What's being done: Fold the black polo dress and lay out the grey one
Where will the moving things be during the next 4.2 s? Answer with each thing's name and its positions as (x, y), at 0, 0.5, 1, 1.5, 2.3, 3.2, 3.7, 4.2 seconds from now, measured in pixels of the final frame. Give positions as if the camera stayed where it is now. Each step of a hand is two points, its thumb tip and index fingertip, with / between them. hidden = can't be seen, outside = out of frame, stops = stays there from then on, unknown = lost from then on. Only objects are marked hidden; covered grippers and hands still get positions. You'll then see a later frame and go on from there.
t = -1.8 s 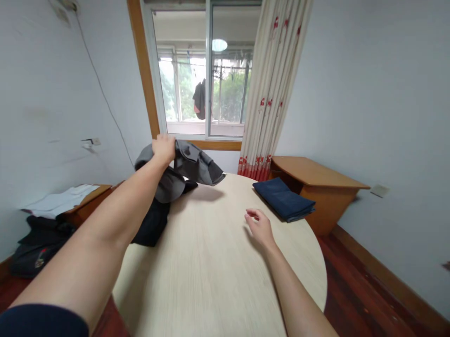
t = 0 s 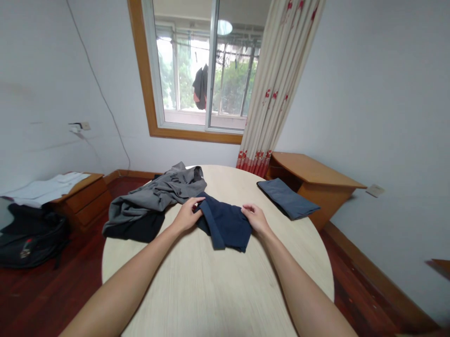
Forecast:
navy polo shirt: (224, 223) (219, 223) (214, 253) (207, 257) (215, 223) (217, 223) (210, 224) (208, 237)
left hand: (204, 208)/(205, 197) (193, 205)/(192, 209) (190, 194)/(184, 203) (203, 230)/(204, 216) (168, 186)/(166, 183) (203, 206)/(201, 206) (177, 200)/(183, 195) (201, 228)/(201, 211)
right hand: (241, 208)/(242, 208) (243, 254)/(231, 222) (241, 211)/(235, 212) (228, 227)/(225, 221) (258, 205)/(259, 209) (260, 204)/(259, 201) (270, 199)/(271, 198) (241, 216)/(243, 207)

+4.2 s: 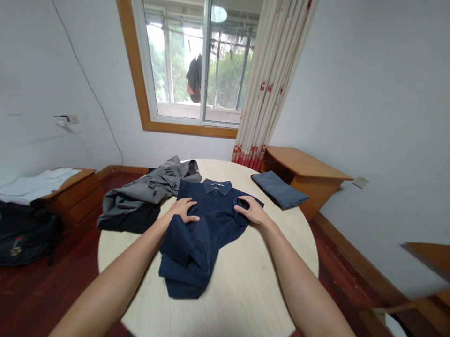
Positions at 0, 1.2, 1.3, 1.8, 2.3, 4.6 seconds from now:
navy polo shirt: (204, 227) (227, 225) (229, 226) (224, 204) (214, 217) (158, 175)
left hand: (197, 219)/(196, 203) (219, 223)/(217, 203) (226, 248)/(224, 209) (192, 191)/(193, 186) (211, 215)/(208, 195) (208, 217)/(208, 208)
right hand: (235, 206)/(237, 198) (231, 199)/(234, 199) (229, 201)/(232, 199) (272, 184)/(274, 186) (234, 215)/(237, 198) (235, 192)/(229, 192)

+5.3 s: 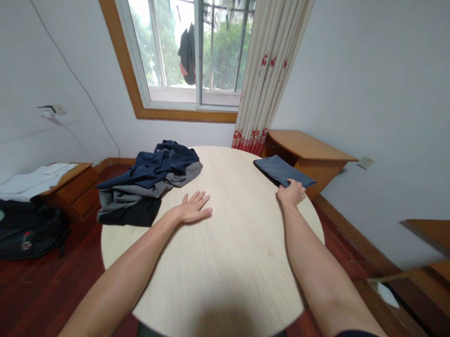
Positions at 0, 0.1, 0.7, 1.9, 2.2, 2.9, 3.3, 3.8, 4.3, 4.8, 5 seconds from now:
blue-grey polo with white trim: (283, 171) (282, 171) (220, 204) (218, 194) (219, 192) (221, 191) (221, 190) (220, 192) (220, 195) stops
left hand: (212, 210)/(209, 197) (211, 208)/(209, 196) (201, 205)/(208, 191) (198, 187)/(199, 185) (208, 204)/(207, 189) (213, 205)/(216, 202) (212, 201)/(216, 201) (211, 200)/(211, 206) (212, 197)/(203, 207) (212, 197)/(203, 207) (209, 193)/(203, 203)
right hand: (281, 186)/(286, 180) (282, 185)/(286, 181) (219, 202)/(216, 195) (239, 184)/(237, 189) (236, 189)/(237, 187) (231, 202)/(225, 193) (231, 201)/(225, 194) (231, 202)/(225, 195) (232, 203)/(225, 188) (233, 206)/(224, 190) (230, 200)/(223, 191)

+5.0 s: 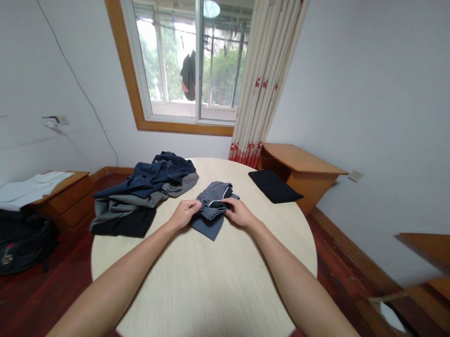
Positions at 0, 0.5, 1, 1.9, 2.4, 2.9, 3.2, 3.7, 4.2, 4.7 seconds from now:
blue-grey polo with white trim: (213, 207) (201, 203) (205, 209) (212, 210) (207, 209) (204, 214) (204, 215) (214, 226) (153, 181) (168, 192)
left hand: (203, 203)/(197, 213) (159, 176)/(162, 178) (183, 189)/(176, 180) (209, 233)/(209, 207) (203, 223)/(202, 200) (201, 219)/(202, 220) (201, 221)/(202, 221) (219, 238)/(214, 238) (136, 172)/(137, 174) (163, 181)/(164, 187)
right hand: (225, 211)/(218, 202) (256, 187)/(251, 184) (235, 198)/(237, 191) (229, 223)/(227, 213) (224, 209)/(227, 210) (220, 212)/(224, 210) (220, 213)/(223, 213) (233, 194)/(233, 202) (230, 198)/(232, 205) (226, 203)/(229, 209)

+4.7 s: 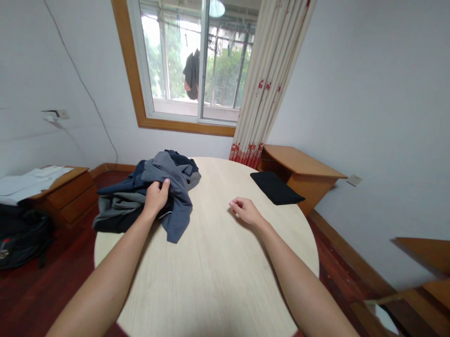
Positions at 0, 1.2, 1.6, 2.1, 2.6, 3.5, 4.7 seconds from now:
blue-grey polo with white trim: (171, 190) (174, 173) (176, 175) (178, 179) stops
black polo dress: (276, 188) (276, 188) (276, 188) (276, 188) (277, 187) (228, 228) (229, 223)
left hand: (166, 179)/(167, 185) (173, 178)/(170, 177) (188, 190)/(186, 181) (202, 202)/(204, 204) (209, 214)/(209, 219) (216, 244)/(223, 215) (189, 186)/(189, 185)
right hand: (229, 203)/(231, 208) (228, 207)/(229, 211) (229, 208)/(229, 211) (258, 196)/(259, 194) (270, 200)/(273, 195) (238, 201)/(237, 201) (253, 186)/(252, 182)

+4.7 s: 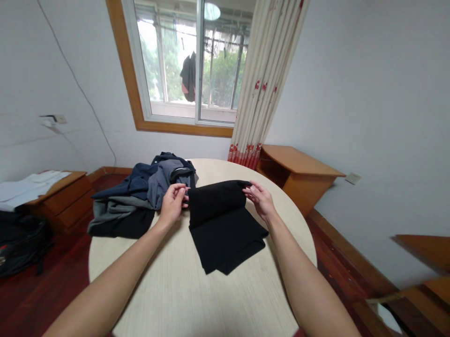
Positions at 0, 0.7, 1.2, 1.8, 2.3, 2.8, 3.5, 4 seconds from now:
black polo dress: (224, 226) (223, 230) (225, 233) (220, 231) (224, 234) (223, 227) (215, 213) (217, 218)
left hand: (184, 189)/(185, 188) (206, 224)/(207, 209) (201, 219)/(202, 221) (181, 188)/(177, 184) (218, 245)/(221, 234) (207, 237)/(206, 234) (186, 200)/(190, 194) (201, 233)/(206, 204)
right hand: (249, 188)/(249, 183) (229, 213)/(229, 198) (234, 205)/(232, 198) (241, 194)/(239, 185) (226, 219)/(224, 207) (235, 214)/(227, 201) (250, 200)/(246, 195) (234, 209)/(232, 210)

